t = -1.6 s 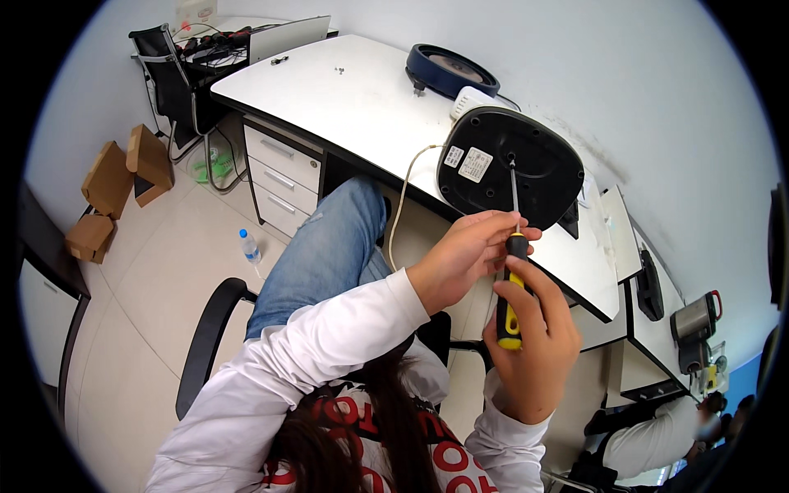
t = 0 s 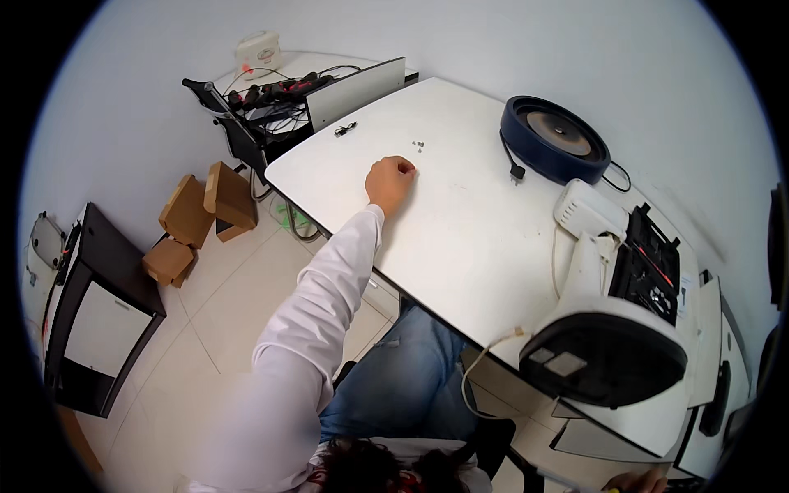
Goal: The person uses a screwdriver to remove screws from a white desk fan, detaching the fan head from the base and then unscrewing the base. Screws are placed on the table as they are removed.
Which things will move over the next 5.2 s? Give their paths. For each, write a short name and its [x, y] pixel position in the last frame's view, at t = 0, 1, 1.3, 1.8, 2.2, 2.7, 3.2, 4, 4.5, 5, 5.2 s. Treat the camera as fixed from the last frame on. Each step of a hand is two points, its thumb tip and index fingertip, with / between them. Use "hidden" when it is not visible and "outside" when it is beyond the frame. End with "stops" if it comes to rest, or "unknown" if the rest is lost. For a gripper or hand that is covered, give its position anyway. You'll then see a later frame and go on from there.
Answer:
black and yellow screwdriver: hidden hidden hidden hidden hidden hidden hidden outside outside [622, 491] [625, 486]
white desk fan body with black base: [597, 308] [597, 308] [597, 308] [597, 308] [597, 308] [597, 308] [597, 308] [607, 321] stops
small silver screw: [415, 171] [423, 166] [419, 163] [438, 162] [454, 162] [475, 162] stops
left hand: [411, 173]/[410, 173] [414, 159]/[412, 155] [413, 168]/[416, 163] [382, 164]/[386, 162] [393, 163]/[395, 160] [467, 167]/[468, 162] [462, 166]/[464, 150] [593, 329]/[619, 296] [590, 322]/[624, 298] [590, 329]/[624, 300] [593, 332]/[604, 274]
right hand: outside [642, 478]/[651, 461] [641, 480]/[650, 462] [640, 475]/[650, 456] stops

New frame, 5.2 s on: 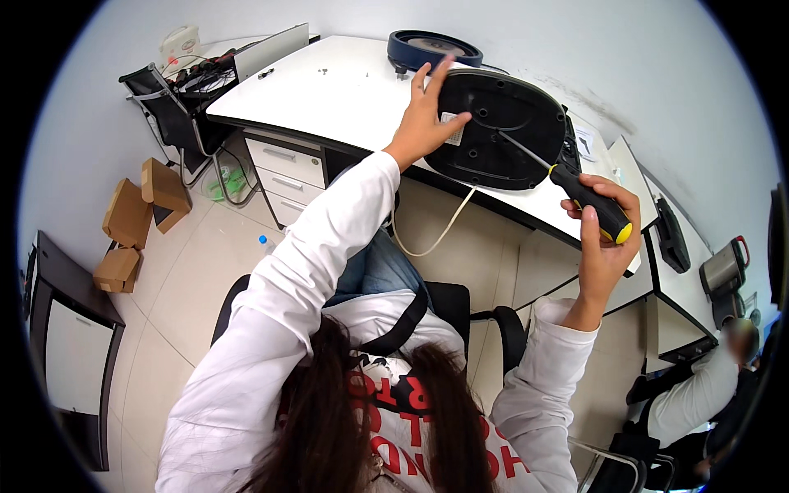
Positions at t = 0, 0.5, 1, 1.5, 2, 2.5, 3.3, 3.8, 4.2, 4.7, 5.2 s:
black and yellow screwdriver: [566, 180] [576, 182] [580, 179] [571, 178] [568, 178] [552, 181] [519, 206] [530, 204] stops
white desk fan body with black base: [493, 126] [497, 113] [495, 109] [494, 111] [495, 111] [494, 115] [492, 126] stops
left hand: [468, 111]/[448, 60] [468, 72]/[453, 58] [460, 65]/[449, 57] [460, 68]/[447, 58] [460, 68]/[448, 59] [458, 71]/[446, 61] [459, 90]/[446, 70] [428, 119]/[420, 98] [526, 214]/[532, 221] [537, 230]/[539, 220] [539, 232]/[530, 210]
right hand: [584, 206]/[599, 186] [593, 208]/[607, 188] [597, 209]/[612, 190] [586, 207]/[600, 186] [575, 206]/[588, 186] [548, 210]/[561, 189] [518, 238]/[533, 215] [529, 233]/[549, 214] [528, 235]/[555, 217] [531, 239]/[553, 218] [547, 244]/[546, 215]

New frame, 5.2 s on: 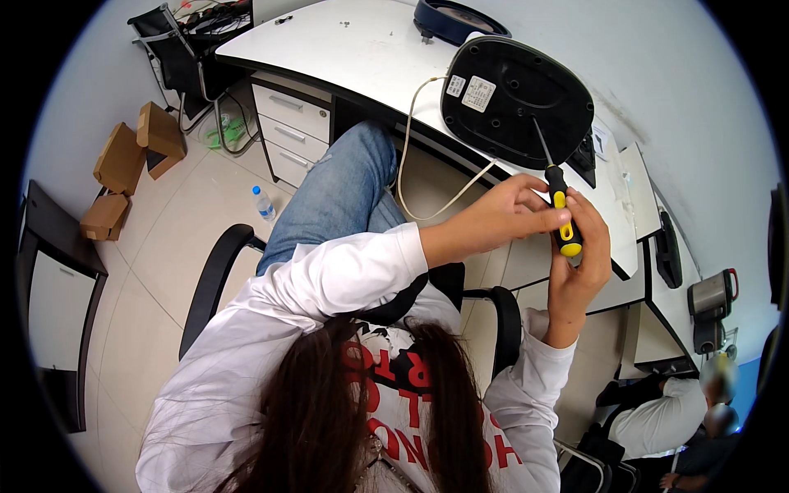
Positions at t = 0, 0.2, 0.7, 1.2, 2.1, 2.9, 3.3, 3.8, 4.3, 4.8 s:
left hand: [563, 216]/[551, 192] [566, 254]/[556, 184] [558, 251]/[566, 185] [561, 254]/[565, 194] [554, 266]/[571, 202] [542, 267]/[564, 199] [549, 264]/[566, 189] stops
right hand: [565, 230]/[572, 200] [563, 229]/[569, 201] [549, 225]/[581, 202] [546, 237]/[562, 209] [547, 240]/[556, 222] [537, 247]/[533, 221] [544, 240]/[558, 212] [543, 239]/[554, 205] [536, 240]/[541, 213] [529, 236]/[552, 206]

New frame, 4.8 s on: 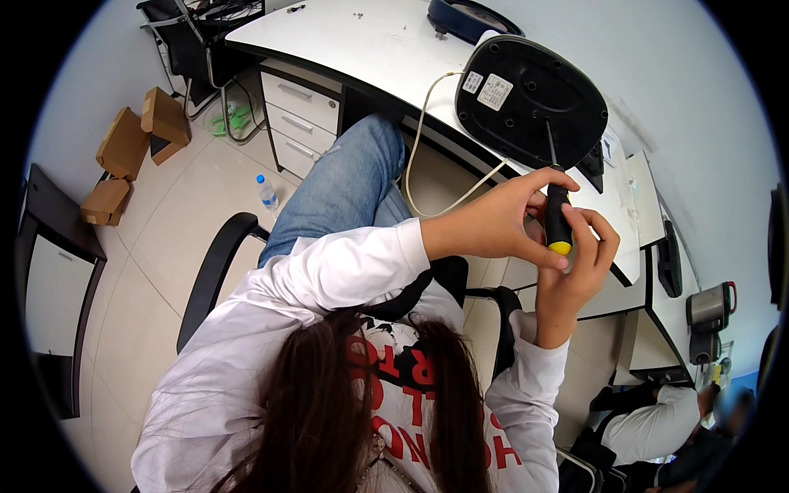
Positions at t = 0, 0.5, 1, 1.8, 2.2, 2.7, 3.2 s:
left hand: [556, 269]/[577, 192] [553, 258]/[572, 188] [555, 183]/[565, 206] [558, 182]/[564, 201] [564, 178]/[570, 194] [556, 184]/[567, 196] [561, 188]/[564, 200]
right hand: [538, 236]/[564, 208] [549, 237]/[559, 212] [537, 235]/[541, 205] [536, 237]/[554, 207] [558, 244]/[561, 221] [551, 234]/[587, 213] [545, 234]/[576, 211]

